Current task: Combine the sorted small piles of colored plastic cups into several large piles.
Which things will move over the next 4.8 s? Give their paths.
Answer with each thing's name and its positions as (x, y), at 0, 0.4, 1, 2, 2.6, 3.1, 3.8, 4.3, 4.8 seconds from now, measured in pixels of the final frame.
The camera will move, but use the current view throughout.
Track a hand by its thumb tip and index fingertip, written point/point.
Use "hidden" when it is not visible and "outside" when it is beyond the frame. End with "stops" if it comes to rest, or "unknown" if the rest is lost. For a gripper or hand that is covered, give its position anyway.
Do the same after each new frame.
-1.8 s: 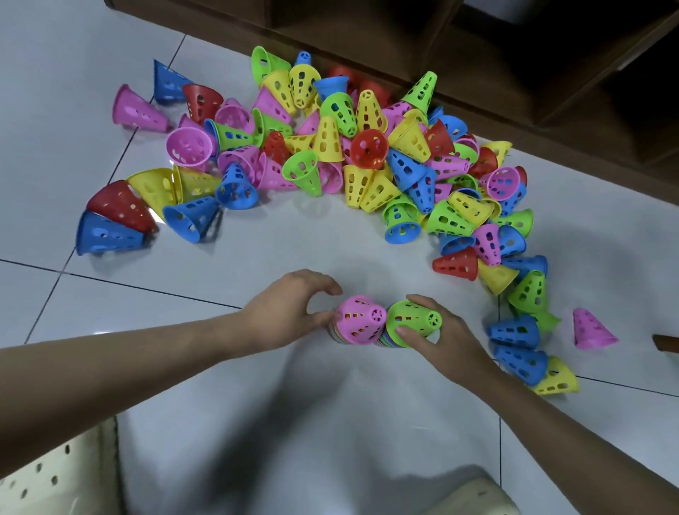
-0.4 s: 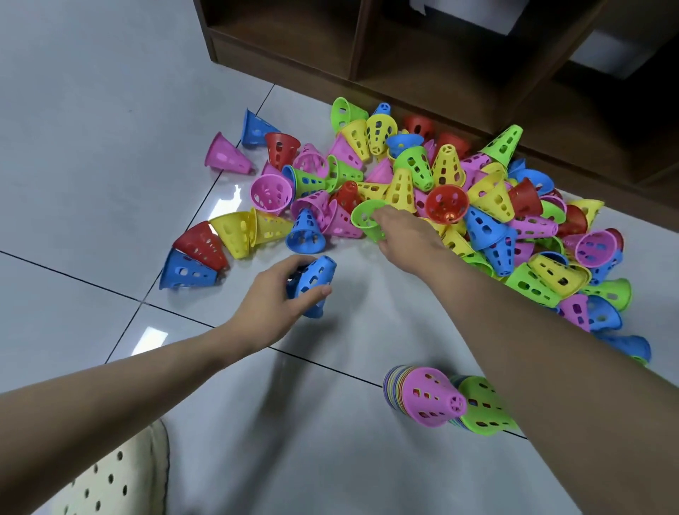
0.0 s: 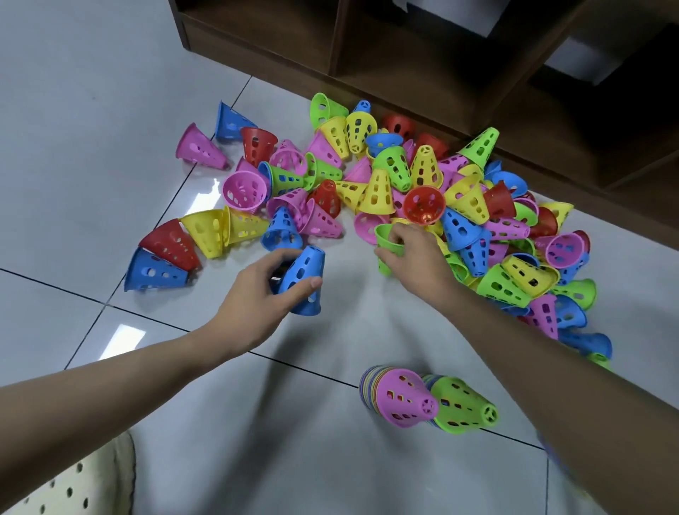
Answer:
blue plastic cup: (303, 279) (358, 330) (425, 414) (413, 409) (403, 398) stops
green plastic cup: (389, 244) (450, 263) (544, 382) (460, 411) (463, 403) stops
blue plastic cup: (281, 230) (281, 230) (281, 230) (281, 230) (281, 230) (292, 231) (287, 288) (286, 282) (280, 279)
pink plastic cup: (319, 221) (319, 221) (319, 221) (319, 221) (319, 221) (319, 221) (334, 238) (340, 279) (339, 283)
left hand: (317, 278)/(311, 261) (378, 331)/(368, 305) (435, 435)/(443, 399) (420, 424)/(434, 398) (319, 301)/(313, 281) (300, 216)/(277, 220) (293, 313)/(281, 291) (290, 304)/(286, 270) (223, 236)/(232, 219)
right hand: (378, 251)/(392, 250) (424, 282)/(448, 234) (518, 404)/(536, 338) (450, 420)/(466, 386) (395, 320)/(406, 323) (333, 241)/(339, 213) (328, 245)/(337, 225) (334, 281)/(351, 268) (319, 246)/(340, 246)

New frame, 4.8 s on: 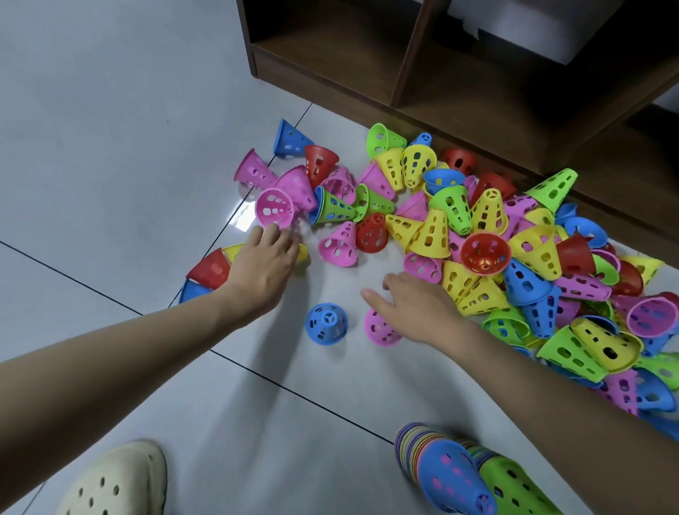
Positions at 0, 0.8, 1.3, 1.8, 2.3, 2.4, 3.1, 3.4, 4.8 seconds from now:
yellow plastic cup: (299, 254) (322, 301) (329, 323) (321, 338) (321, 338) (321, 338) (321, 338) hidden hidden
pink plastic cup: (339, 245) (347, 260) (383, 254) (393, 311) (376, 329) (375, 328) (370, 333) (362, 336) hidden
blue plastic cup: (193, 291) (193, 291) (193, 291) (193, 291) (203, 340) (210, 336) (321, 321) (313, 321) (312, 309)
red plastic cup: (371, 233) (371, 233) (371, 233) (371, 233) (371, 233) (371, 233) (371, 233) (371, 233) (362, 332)
left hand: (271, 269)/(281, 250) (331, 317)/(327, 282) (330, 338)/(334, 308) (300, 337)/(304, 310) (208, 341)/(213, 319) (218, 339)/(214, 325) (335, 332)/(342, 306) (317, 330)/(325, 308) (240, 311)/(264, 280)
right hand: (366, 289)/(387, 288) (337, 257)/(355, 241) (371, 264)/(382, 250) (383, 315)/(402, 287) (376, 342)/(386, 323) (374, 341)/(385, 323) (362, 343)/(383, 331) (377, 261)/(401, 258) (360, 331)/(375, 317)

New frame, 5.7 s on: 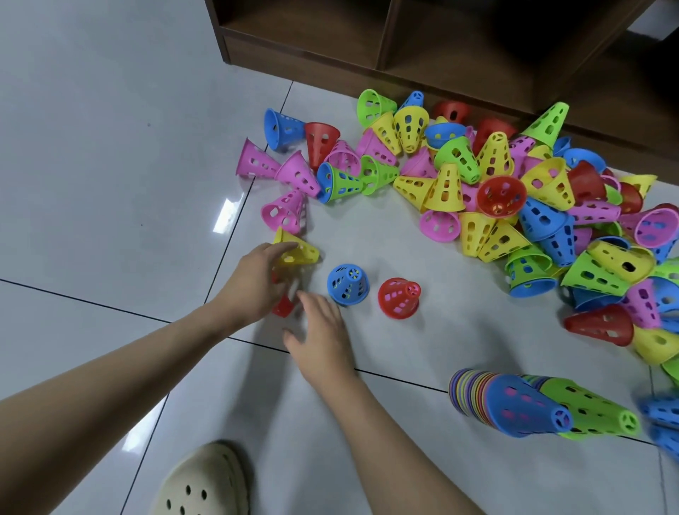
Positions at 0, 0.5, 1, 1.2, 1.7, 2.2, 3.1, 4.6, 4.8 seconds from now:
yellow plastic cup: (295, 251) (289, 246) (289, 253) (282, 248) (272, 242) (294, 251) (347, 282) (342, 287) (342, 287)
red plastic cup: (283, 304) (263, 311) (263, 311) (264, 308) (356, 320) (360, 324) (435, 276) (396, 297) (395, 297)
pink plastic cup: (284, 211) (284, 211) (284, 211) (284, 211) (284, 211) (284, 211) (284, 211) (310, 220) (330, 249)
left hand: (280, 282)/(294, 247) (288, 265)/(290, 243) (282, 275)/(288, 255) (278, 263)/(281, 248) (277, 262)/(263, 231) (311, 262)/(293, 248) (358, 299)/(357, 268) (330, 235)/(313, 210) (352, 267)/(335, 231)
right hand: (284, 333)/(296, 299) (309, 315)/(306, 314) (250, 331)/(272, 317) (275, 328)/(287, 317) (378, 340)/(380, 326) (376, 330)/(379, 316) (441, 275)/(455, 266) (389, 300)/(399, 286) (390, 301)/(399, 287)

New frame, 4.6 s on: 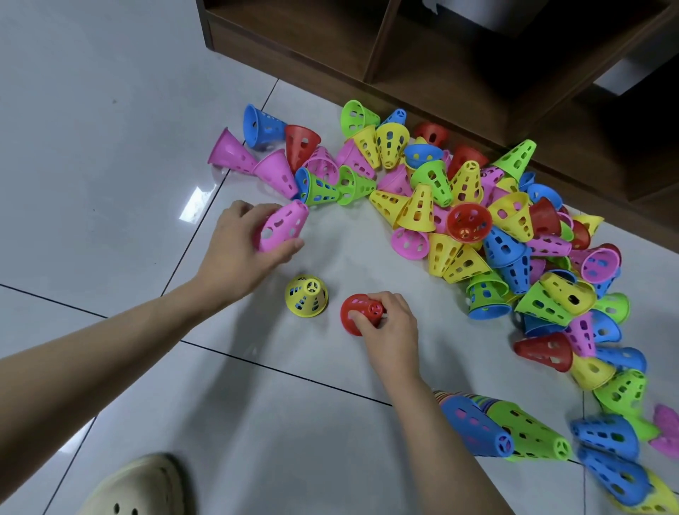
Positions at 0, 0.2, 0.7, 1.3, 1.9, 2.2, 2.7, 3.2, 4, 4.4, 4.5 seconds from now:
pink plastic cup: (281, 226) (297, 259) (302, 301) (301, 294) (303, 297) stops
red plastic cup: (469, 222) (469, 222) (469, 222) (463, 224) (410, 309) (411, 317) (380, 301) (356, 309) stops
green plastic cup: (319, 189) (319, 189) (319, 189) (319, 189) (319, 189) (319, 189) (319, 189) (319, 189) (327, 245) (313, 233) (306, 228)
blue plastic cup: (302, 186) (302, 186) (302, 186) (302, 186) (302, 186) (302, 186) (302, 186) (302, 186) (304, 245) (304, 279) (306, 279)
left hand: (300, 244)/(285, 216) (319, 280)/(306, 241) (318, 318)/(318, 290) (315, 312)/(315, 289) (315, 313)/(313, 286) (316, 312)/(314, 288) (317, 313)/(315, 284) (282, 229)/(298, 188) (326, 260)/(315, 239) (323, 245)/(306, 226) (318, 239)/(303, 222)
right hand: (354, 314)/(365, 301) (355, 315)/(365, 302) (458, 241)/(471, 240) (483, 228)/(483, 214) (404, 318)/(397, 296) (397, 307)/(418, 306) (382, 306)/(389, 282) (359, 325)/(369, 305) (415, 230)/(434, 221) (394, 213)/(420, 216) (396, 217)/(423, 220)

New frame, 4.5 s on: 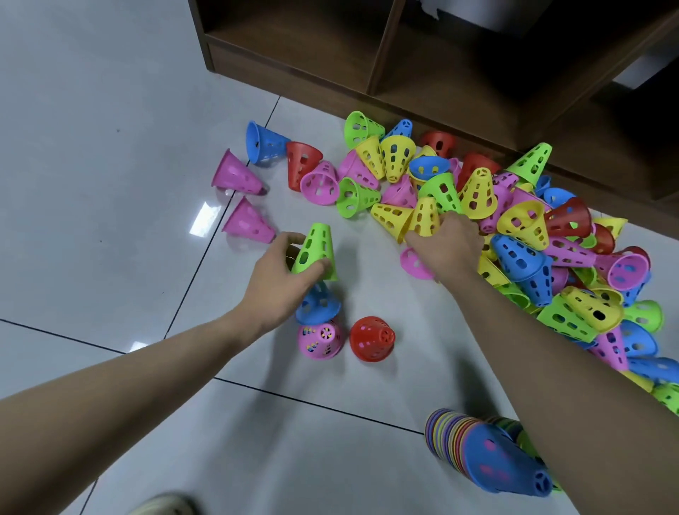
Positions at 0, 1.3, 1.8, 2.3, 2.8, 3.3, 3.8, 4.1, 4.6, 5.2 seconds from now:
green plastic cup: (315, 252) (323, 345) (320, 345) (320, 345) hidden hidden hidden hidden hidden hidden
blue plastic cup: (317, 305) (317, 305) (285, 284) (311, 302) (326, 340) (322, 325) (321, 337) stops
yellow plastic cup: (424, 218) (384, 336) (371, 343) (374, 345) (369, 349) (369, 349) (369, 349) (369, 349) (369, 349) hidden
pink plastic cup: (415, 263) (415, 263) (415, 263) (415, 263) (415, 263) (419, 270) (417, 317) (414, 308) (376, 353) (382, 373)
pink plastic cup: (247, 221) (247, 221) (247, 221) (247, 221) (247, 221) (247, 221) (257, 261) (255, 258) (290, 286) (334, 313)
left hand: (328, 262)/(311, 244) (326, 363)/(324, 331) (294, 299)/(276, 262) (311, 297)/(301, 281) (330, 345)/(330, 322) (308, 348)/(322, 300) (243, 276)/(235, 257) (218, 274)/(233, 256) (307, 303)/(295, 270) (348, 323)/(333, 290)
right hand: (408, 233)/(435, 233) (379, 350)/(389, 324) (376, 360)/(384, 335) (376, 357)/(387, 336) (397, 339)/(400, 299) (401, 278)/(409, 265) (410, 314)/(427, 319) (407, 308)/(416, 303) (385, 366)/(382, 339) (393, 370)/(386, 324)

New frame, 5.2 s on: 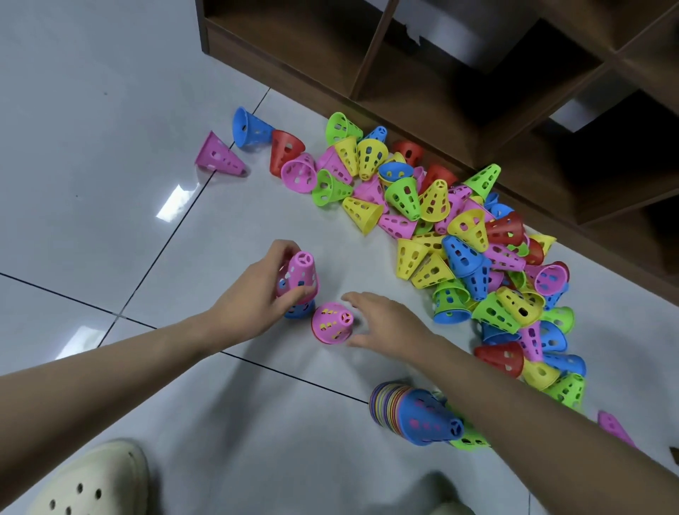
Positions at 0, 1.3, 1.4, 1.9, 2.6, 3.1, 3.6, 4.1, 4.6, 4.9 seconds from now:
pink plastic cup: (299, 276) (297, 306) (297, 306) (297, 306) (297, 306) (297, 306) (297, 306) hidden hidden hidden
yellow plastic cup: (433, 271) (340, 319) (343, 323) (364, 306) (372, 302) (372, 302) (372, 302) (372, 302) hidden hidden
yellow plastic cup: (363, 213) (363, 213) (363, 213) (363, 213) (338, 234) (315, 236) (306, 255) (304, 308) (319, 293) (336, 289)
yellow plastic cup: (410, 257) (410, 257) (410, 257) (410, 257) (401, 245) (394, 252) (411, 260) (415, 288) (379, 307) (387, 300)
left hand: (311, 288)/(300, 259) (257, 294)/(285, 277) (265, 276)/(286, 262) (347, 235)/(364, 202) (334, 241)/(343, 214) (321, 256)/(312, 221) (312, 271)/(315, 238) (311, 319)/(312, 293) (322, 303)/(325, 276) (339, 300)/(340, 271)
right hand: (346, 340)/(344, 301) (348, 323)/(346, 301) (343, 328)/(340, 310) (372, 312)/(378, 300) (415, 280)/(390, 253) (408, 263)/(393, 243) (404, 267)/(413, 248) (417, 292)/(430, 268) (382, 316)/(385, 295) (387, 308)/(395, 288)

